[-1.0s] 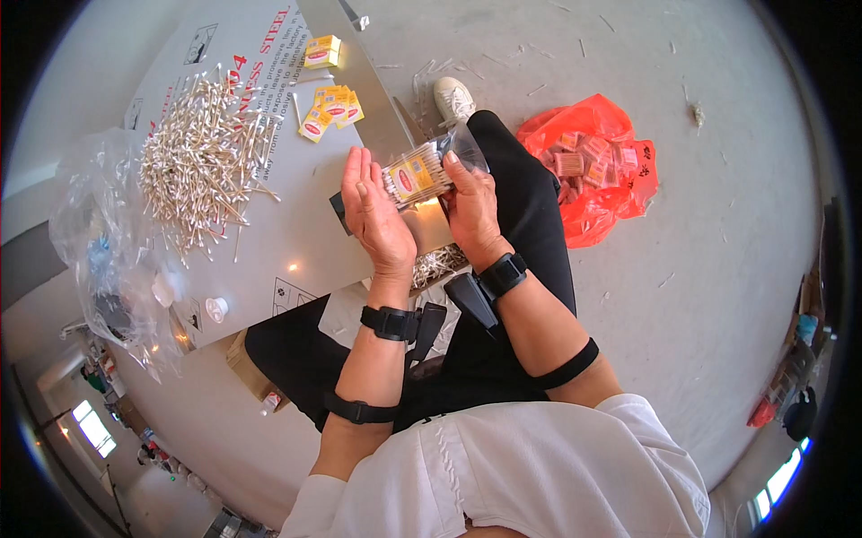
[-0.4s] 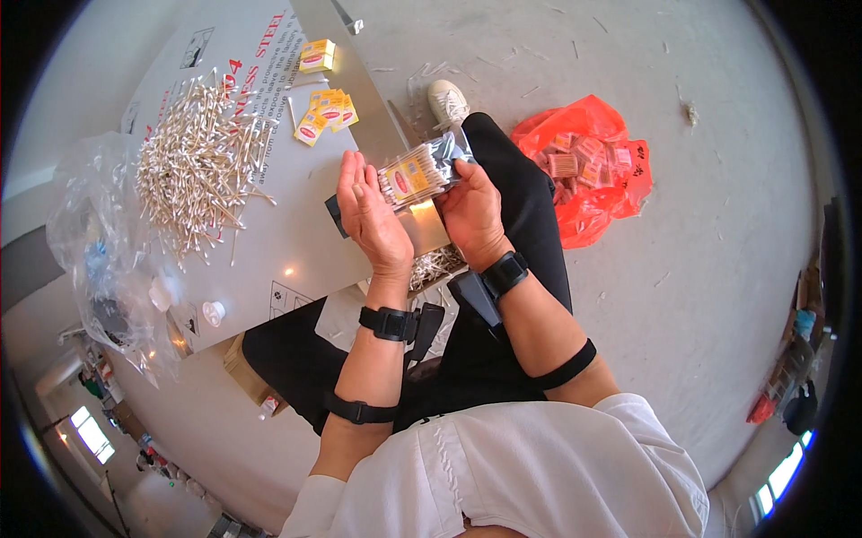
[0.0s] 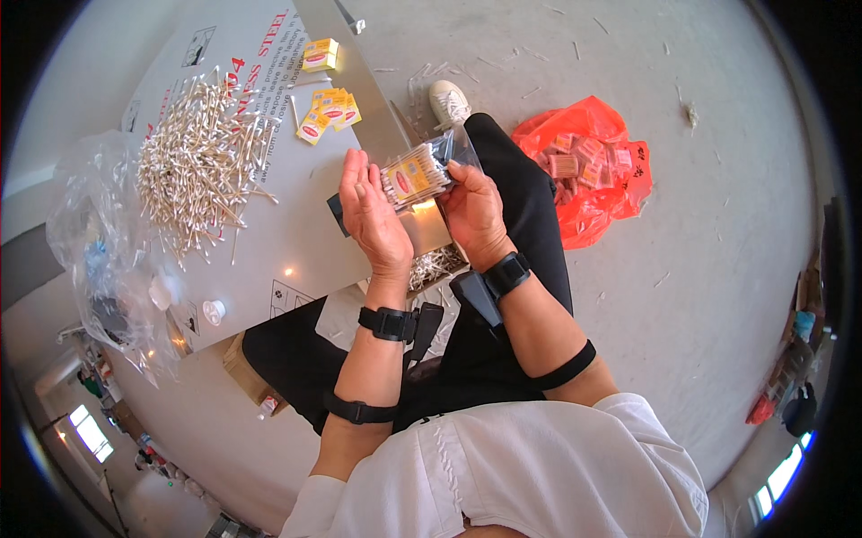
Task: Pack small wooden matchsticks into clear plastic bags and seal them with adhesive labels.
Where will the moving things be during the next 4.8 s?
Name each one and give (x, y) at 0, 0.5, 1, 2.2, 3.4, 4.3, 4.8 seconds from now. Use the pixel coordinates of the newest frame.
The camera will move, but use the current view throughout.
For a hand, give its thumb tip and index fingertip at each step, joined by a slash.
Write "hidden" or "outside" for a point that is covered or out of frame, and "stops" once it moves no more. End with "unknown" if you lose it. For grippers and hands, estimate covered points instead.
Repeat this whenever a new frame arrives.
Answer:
left hand: (353, 185)/(349, 151) (371, 192)/(362, 177) (378, 209)/(373, 201) (379, 200)/(371, 192) (381, 194)/(380, 189) (363, 180)/(353, 146) (366, 181)/(355, 145)
right hand: (449, 164)/(444, 165) (451, 163)/(449, 180) (453, 165)/(462, 173) (444, 166)/(450, 174) (443, 167)/(445, 168) (437, 142)/(433, 149) (436, 142)/(432, 145)

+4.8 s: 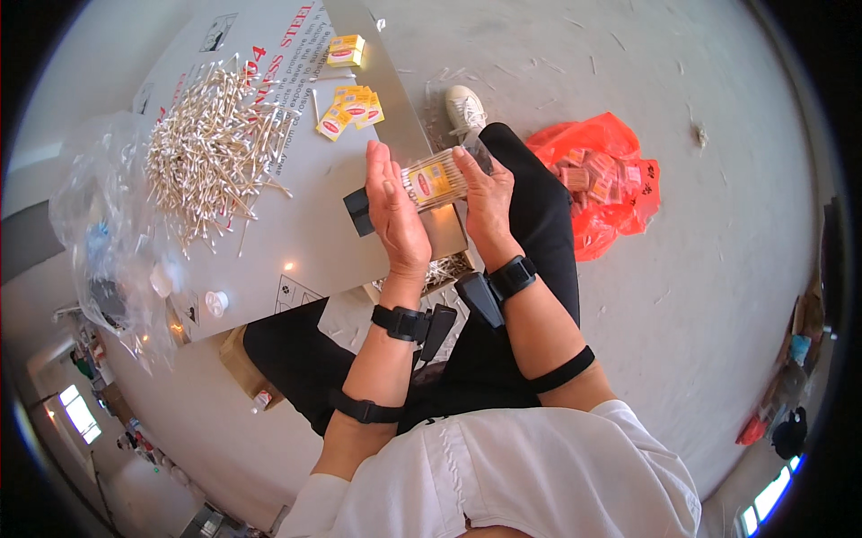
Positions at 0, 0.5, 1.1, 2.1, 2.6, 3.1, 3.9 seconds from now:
small bunch of wooden cotton swabs: hidden hidden hidden (259, 179) (314, 194) (324, 215) (319, 221)
left hand: (387, 182)/(376, 144) (310, 232)/(290, 222) (287, 239)/(278, 234) (275, 170)/(256, 183) (309, 209)/(300, 208) (331, 232)/(312, 212) (307, 239)/(300, 230)
right hand: (456, 148)/(452, 151) (427, 198)/(425, 187) (292, 183)/(296, 171) (338, 229)/(335, 220) (335, 231)/(331, 226) (315, 196)/(314, 195) (342, 211)/(332, 204)

